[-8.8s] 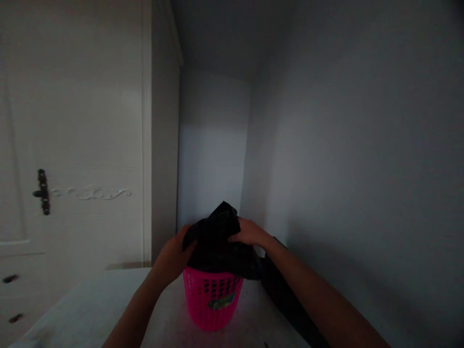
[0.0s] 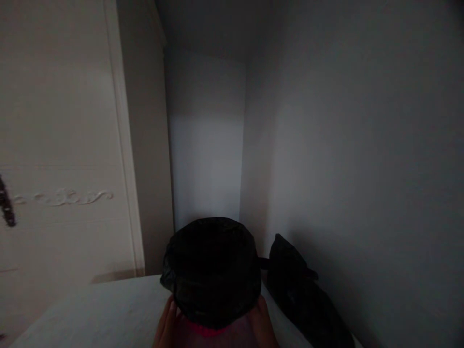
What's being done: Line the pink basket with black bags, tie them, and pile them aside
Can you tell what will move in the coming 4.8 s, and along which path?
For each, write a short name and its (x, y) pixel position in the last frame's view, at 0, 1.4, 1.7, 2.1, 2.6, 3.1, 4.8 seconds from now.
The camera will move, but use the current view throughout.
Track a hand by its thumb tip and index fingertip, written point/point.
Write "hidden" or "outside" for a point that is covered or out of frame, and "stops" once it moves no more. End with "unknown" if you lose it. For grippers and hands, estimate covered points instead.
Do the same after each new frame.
black plastic bag: (212, 271) (203, 272) (205, 264) (213, 254) (214, 253) (214, 244) (35, 257)
left hand: (183, 318)/(179, 295) (170, 301)/(149, 279) (165, 289)/(156, 261) (175, 269)/(175, 245) (180, 265)/(170, 241) (183, 261)/(175, 241) unknown

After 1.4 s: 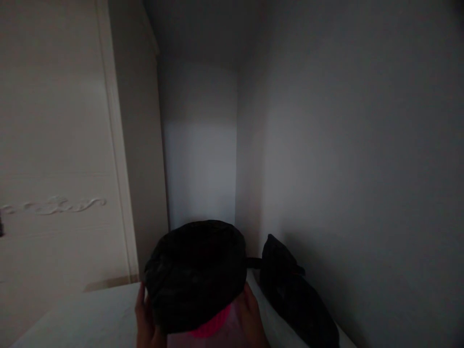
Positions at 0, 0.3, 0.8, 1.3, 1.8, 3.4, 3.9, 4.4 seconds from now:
black plastic bag: (196, 274) (198, 266) (206, 257) (205, 257) (203, 250) hidden (74, 327) (70, 346)
left hand: (163, 303)/(143, 283) (158, 291)/(150, 265) (169, 272)/(168, 249) (173, 267)/(163, 245) (176, 263)/(168, 245) unknown
right hand: (236, 288)/(232, 274) (227, 304)/(236, 276) (224, 304)/(237, 274) (240, 281)/(235, 275) (246, 233)/(242, 229) (134, 148)/(88, 126) (173, 226)/(165, 225) (276, 265)/(275, 252)

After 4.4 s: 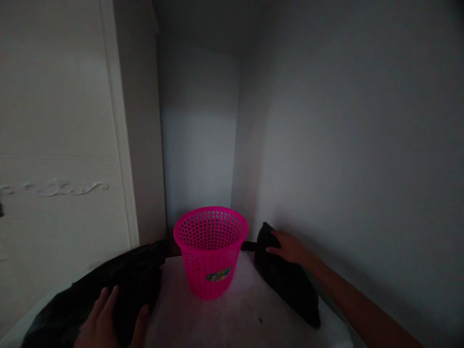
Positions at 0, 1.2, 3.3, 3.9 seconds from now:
black plastic bag: (286, 276) (237, 198) (230, 241) (228, 248)
pink plastic basket: (211, 251) (220, 265) (231, 273) (231, 273)
left hand: (141, 305)/(116, 283) (186, 234)/(184, 228) (221, 211)/(219, 214) (215, 207)/(219, 214)
right hand: (269, 246)/(268, 235) (241, 168)/(236, 167) (229, 218)/(224, 217) (233, 227)/(226, 228)

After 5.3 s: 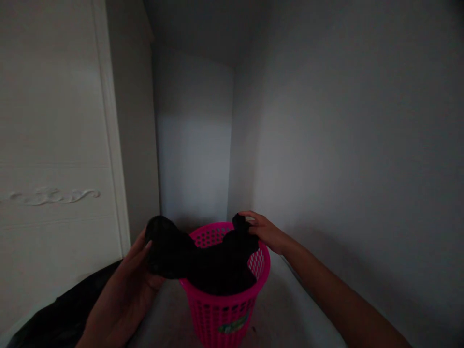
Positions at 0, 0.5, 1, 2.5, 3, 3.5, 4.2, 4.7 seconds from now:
black plastic bag: (210, 259) (216, 292) (221, 292) (225, 271) (219, 270) stops
right hand: (247, 235)/(239, 214) (277, 262)/(298, 268) (279, 267)/(276, 246) (252, 251)/(247, 263) (245, 264)/(240, 258) (241, 274)/(237, 275) stops

